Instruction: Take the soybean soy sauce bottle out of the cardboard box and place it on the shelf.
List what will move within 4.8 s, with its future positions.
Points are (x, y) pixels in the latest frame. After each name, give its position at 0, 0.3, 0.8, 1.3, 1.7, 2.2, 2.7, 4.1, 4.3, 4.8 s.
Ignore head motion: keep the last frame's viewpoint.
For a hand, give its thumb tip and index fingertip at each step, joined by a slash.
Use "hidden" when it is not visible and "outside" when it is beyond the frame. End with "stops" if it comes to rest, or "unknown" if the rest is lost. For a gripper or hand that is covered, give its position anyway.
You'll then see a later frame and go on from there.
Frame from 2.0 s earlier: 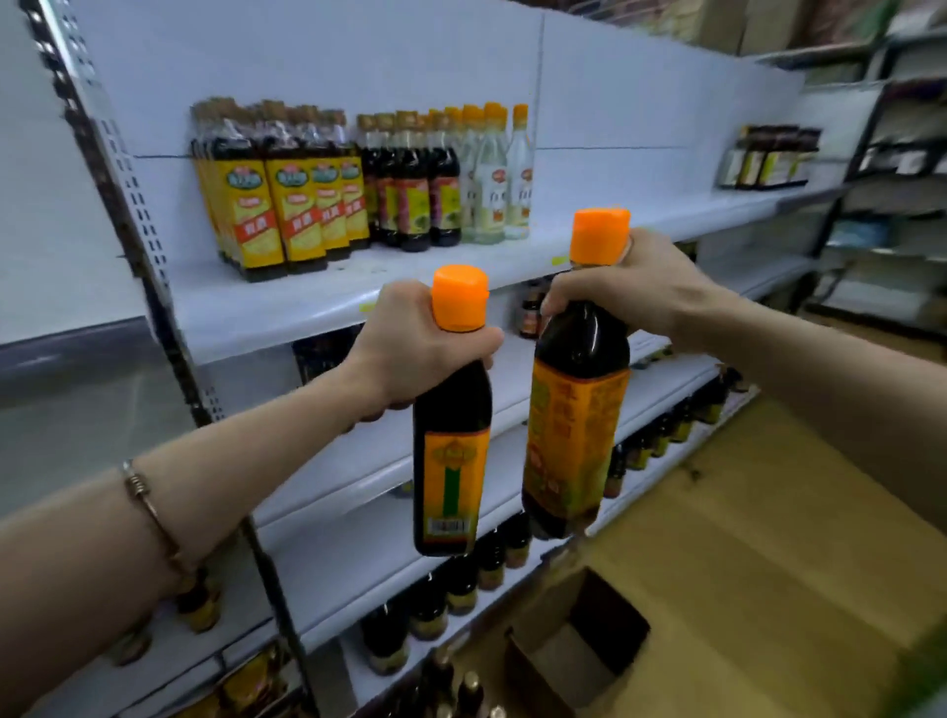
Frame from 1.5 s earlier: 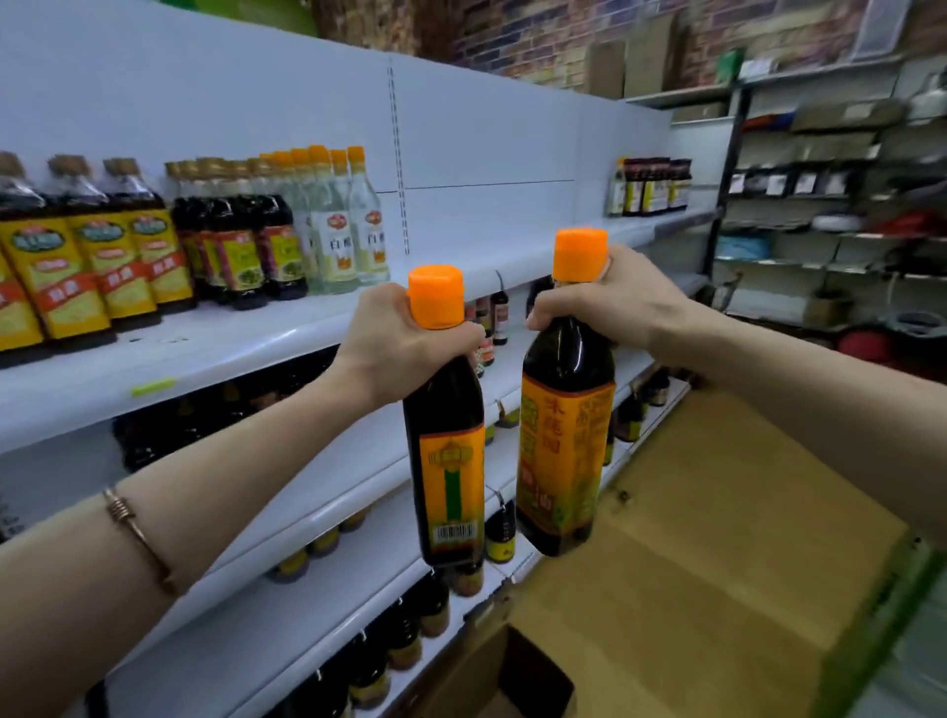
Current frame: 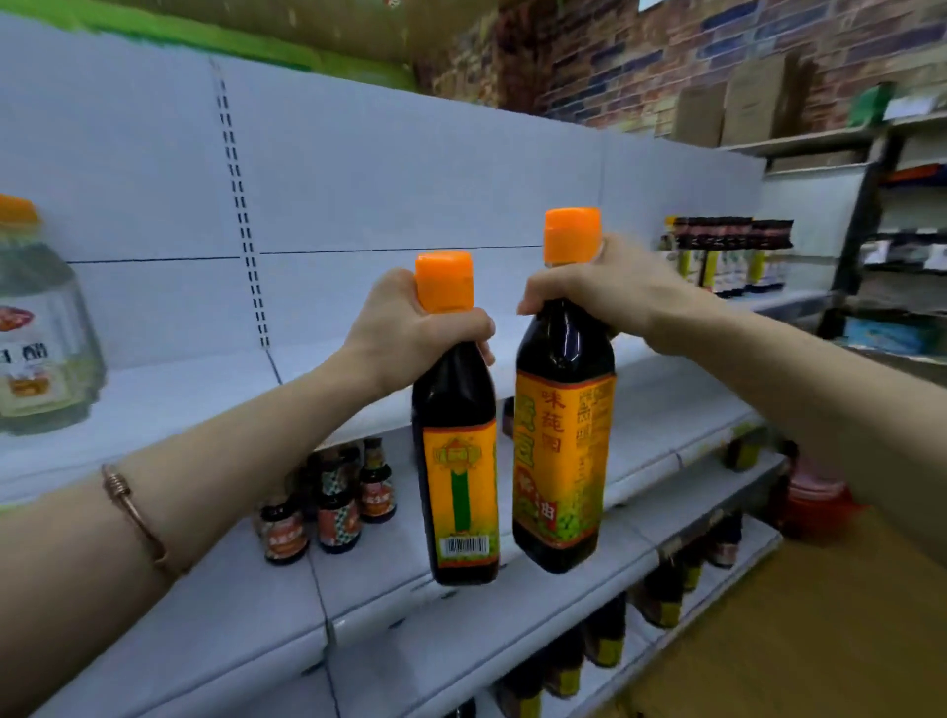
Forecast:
orange-capped soy sauce bottle: (456, 426) (401, 377) (267, 294) (189, 301) (181, 298) (172, 299) (171, 297) (147, 293) stops
orange-capped soy sauce bottle: (564, 400) (505, 357) (360, 286) (282, 299) (257, 291) (248, 290) (249, 292) (202, 289) stops
left hand: (489, 328)/(472, 347) (424, 281)/(412, 298) (290, 199)/(252, 212) (211, 228)/(170, 239) (194, 227)/(170, 256) (181, 231)/(160, 232) (218, 301)/(136, 249) (182, 321)/(126, 297) stops
right hand: (511, 297)/(547, 294) (456, 269)/(493, 262) (318, 205)/(345, 205) (239, 240)/(261, 238) (222, 231)/(251, 249) (208, 226)/(229, 256) (210, 303)/(245, 285) (201, 311)/(214, 290) (201, 310)/(214, 291) (203, 311)/(224, 299)

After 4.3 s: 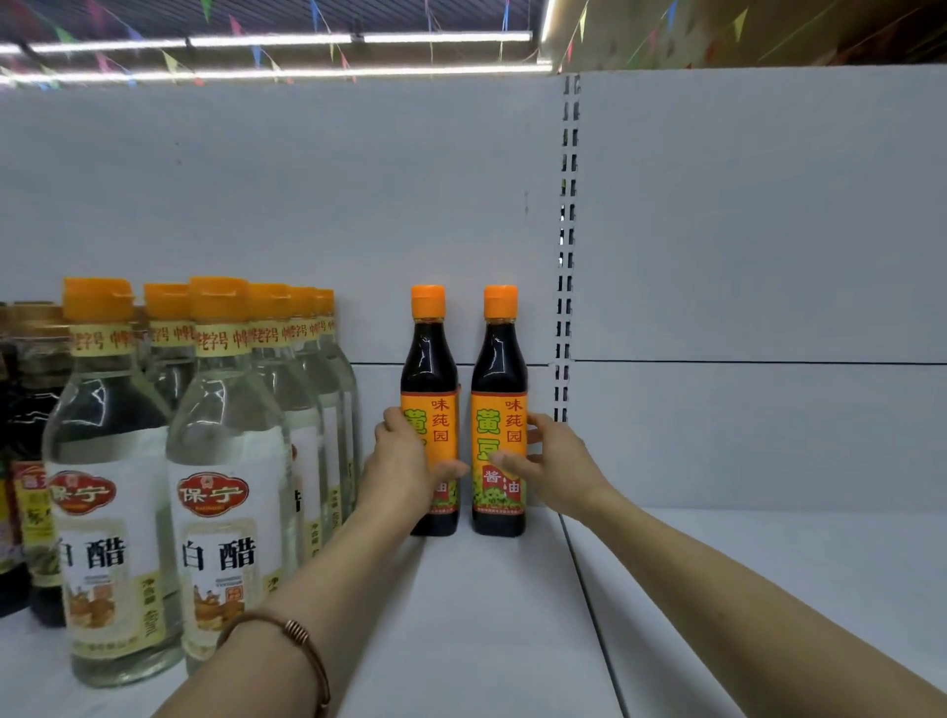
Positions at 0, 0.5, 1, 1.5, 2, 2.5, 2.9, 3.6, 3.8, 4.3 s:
orange-capped soy sauce bottle: (429, 413) (430, 409) (433, 410) (456, 426) (456, 426) hidden hidden hidden hidden hidden
orange-capped soy sauce bottle: (500, 413) (498, 410) (503, 411) (541, 428) (541, 428) hidden hidden hidden hidden hidden
left hand: (465, 461)/(408, 414) (464, 461)/(409, 416) (447, 459)/(408, 441) (478, 645)/(475, 652) unknown
right hand: (488, 451)/(507, 415) (491, 451)/(519, 428) (505, 420)/(536, 410) (561, 633)/(537, 628) unknown

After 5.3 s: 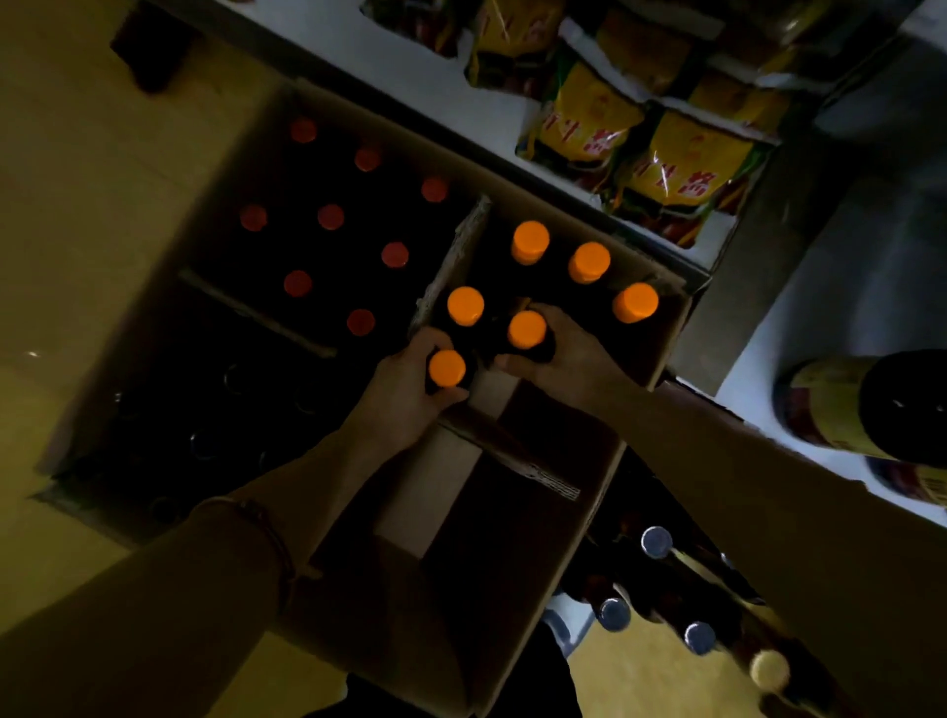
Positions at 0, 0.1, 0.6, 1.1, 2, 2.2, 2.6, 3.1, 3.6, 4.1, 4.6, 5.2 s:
orange-capped soy sauce bottle: (447, 375) (449, 381) (455, 381) (482, 422) hidden hidden hidden hidden hidden hidden hidden hidden
orange-capped soy sauce bottle: (525, 339) (525, 339) (524, 362) (580, 416) hidden hidden hidden hidden hidden hidden hidden hidden
left hand: (462, 390)/(452, 349) (471, 400)/(466, 361) (478, 402)/(478, 371) (522, 453)/(520, 403) unknown
right hand: (492, 356)/(520, 298) (487, 365)/(505, 309) (490, 366)/(502, 326) (556, 424)/(571, 387) unknown

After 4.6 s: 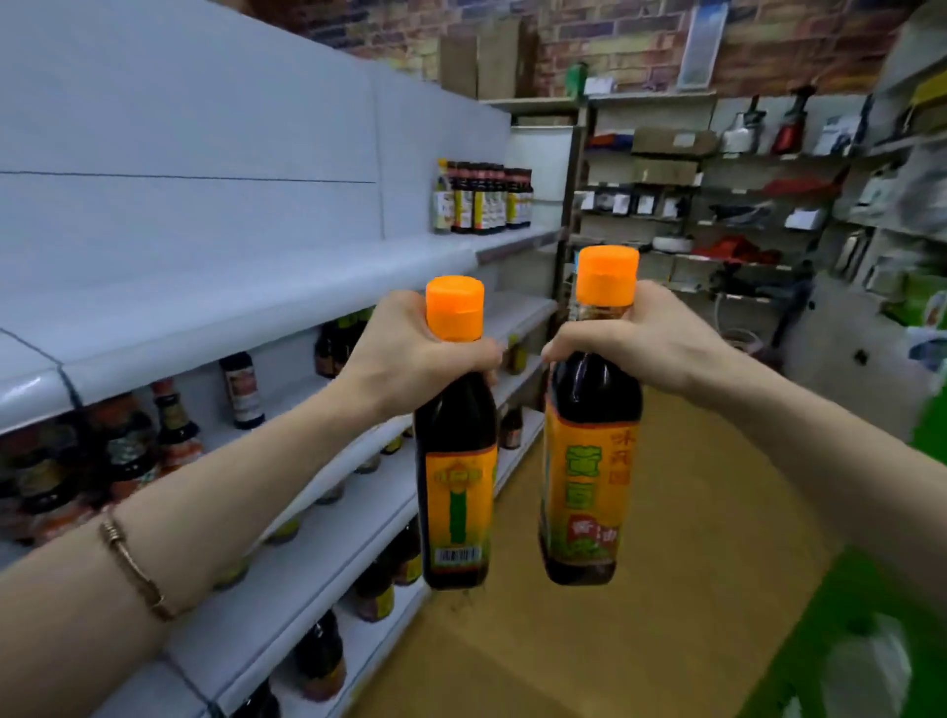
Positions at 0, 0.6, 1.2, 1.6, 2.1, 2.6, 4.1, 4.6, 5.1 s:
orange-capped soy sauce bottle: (456, 441) (258, 316) (24, 203) outside outside outside outside outside outside
orange-capped soy sauce bottle: (593, 426) (363, 285) (131, 198) outside outside outside outside outside outside
left hand: (502, 356)/(478, 370) (275, 214)/(250, 239) (49, 108)/outside outside outside outside outside outside outside
right hand: (538, 342)/(579, 349) (301, 205)/(324, 207) (48, 104)/(76, 110) outside outside outside outside outside outside

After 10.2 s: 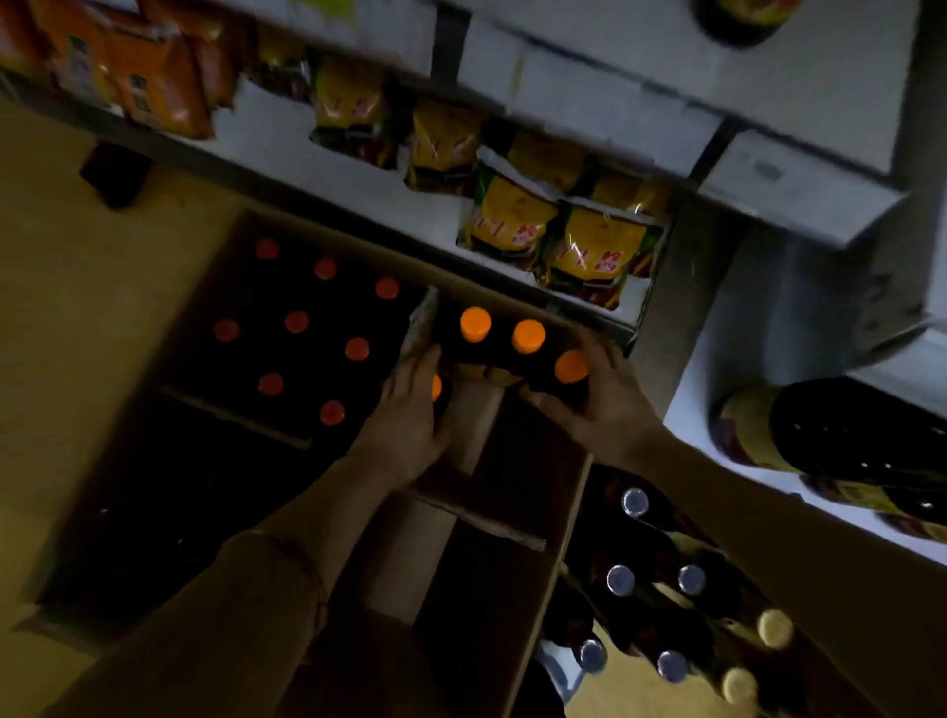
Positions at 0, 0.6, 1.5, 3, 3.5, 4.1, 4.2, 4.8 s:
orange-capped soy sauce bottle: (434, 394) (436, 400) (434, 474) hidden hidden hidden hidden hidden
orange-capped soy sauce bottle: (565, 378) (559, 376) (577, 490) hidden hidden hidden hidden hidden
left hand: (450, 419)/(434, 341) (460, 415)/(455, 387) (479, 479)/(476, 456) unknown
right hand: (530, 395)/(570, 325) (528, 378)/(555, 354) (552, 494)/(562, 460) unknown

